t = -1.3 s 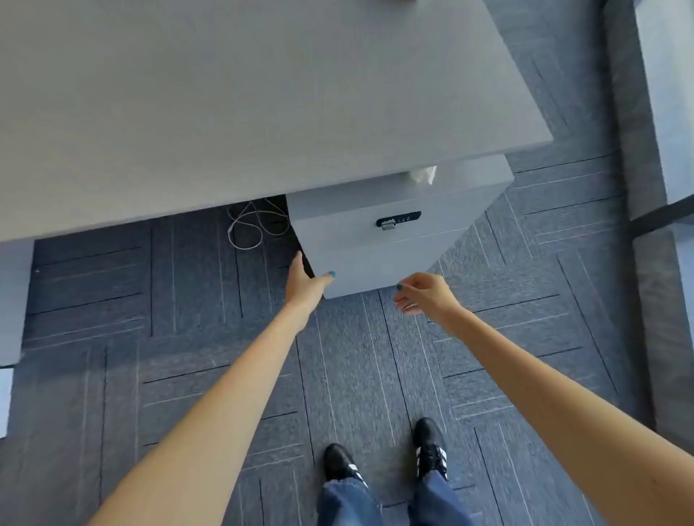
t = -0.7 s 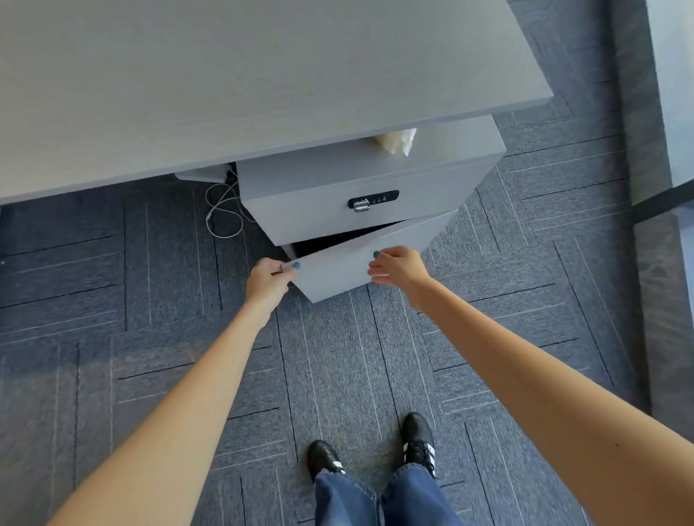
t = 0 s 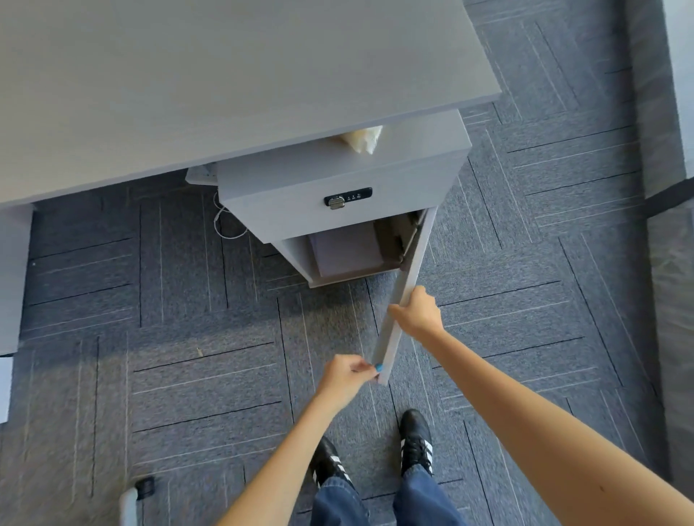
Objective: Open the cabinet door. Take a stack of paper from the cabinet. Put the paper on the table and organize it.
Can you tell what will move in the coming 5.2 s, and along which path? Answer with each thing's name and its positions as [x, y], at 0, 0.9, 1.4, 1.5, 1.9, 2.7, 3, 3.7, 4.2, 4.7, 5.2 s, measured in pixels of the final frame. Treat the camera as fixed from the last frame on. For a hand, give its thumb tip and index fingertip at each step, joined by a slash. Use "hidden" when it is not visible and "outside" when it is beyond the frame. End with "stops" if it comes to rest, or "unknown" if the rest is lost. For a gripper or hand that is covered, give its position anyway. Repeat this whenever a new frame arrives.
gray cabinet door: [403, 293] [451, 314] stops
stack of white paper: [347, 249] [347, 249] [347, 249] [347, 249] [347, 249] [348, 249] [347, 254] [348, 296] [366, 454] hidden hidden
left hand: [377, 370]/[376, 379] [389, 316]/[397, 322] [352, 285]/[359, 286] [349, 277]/[355, 279] [333, 255]/[322, 247] [340, 256]/[330, 253] [334, 259]/[329, 259] [322, 311]/[319, 296] [313, 447]/[305, 409] outside/[205, 460] outside
right hand: [393, 307]/[409, 303] [432, 324]/[420, 307] [378, 291]/[373, 285] [375, 283]/[369, 276] [374, 251]/[384, 241] [368, 242]/[373, 238] [369, 245]/[373, 238] [388, 297]/[394, 300] [450, 436]/[473, 458] unknown

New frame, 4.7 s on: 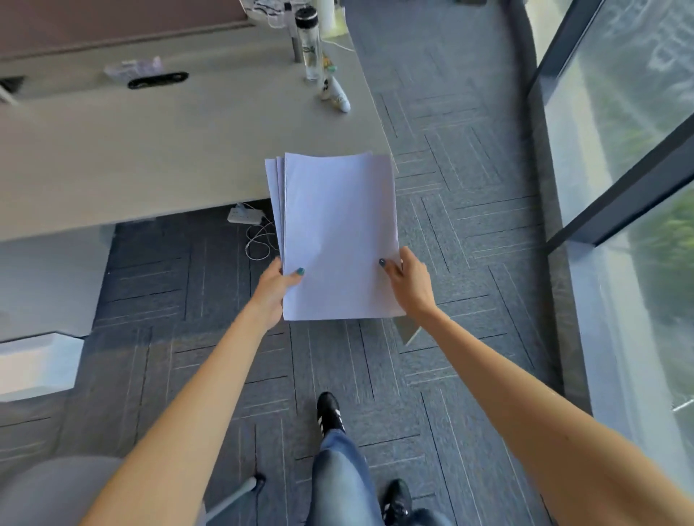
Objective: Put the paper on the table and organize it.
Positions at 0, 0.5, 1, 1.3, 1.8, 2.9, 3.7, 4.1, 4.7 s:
stack of white paper: [338, 236] [266, 136] [236, 80] [220, 61] [211, 69] [218, 75] [215, 110] [224, 125] [219, 119]
left hand: [306, 273]/[300, 256] [230, 168]/[229, 152] [210, 90]/[217, 85] [198, 64]/[199, 54] [182, 63]/[186, 53] [193, 64]/[198, 60] [195, 84]/[196, 90] [204, 99]/[193, 103] [185, 104]/[178, 106]
right hand: [388, 260]/[402, 271] [292, 145]/[296, 144] [263, 87]/[264, 92] [251, 80]/[261, 92] [237, 75]/[239, 68] [243, 69]/[235, 62] [230, 85]/[238, 93] [247, 102]/[251, 103] [242, 102]/[250, 98]

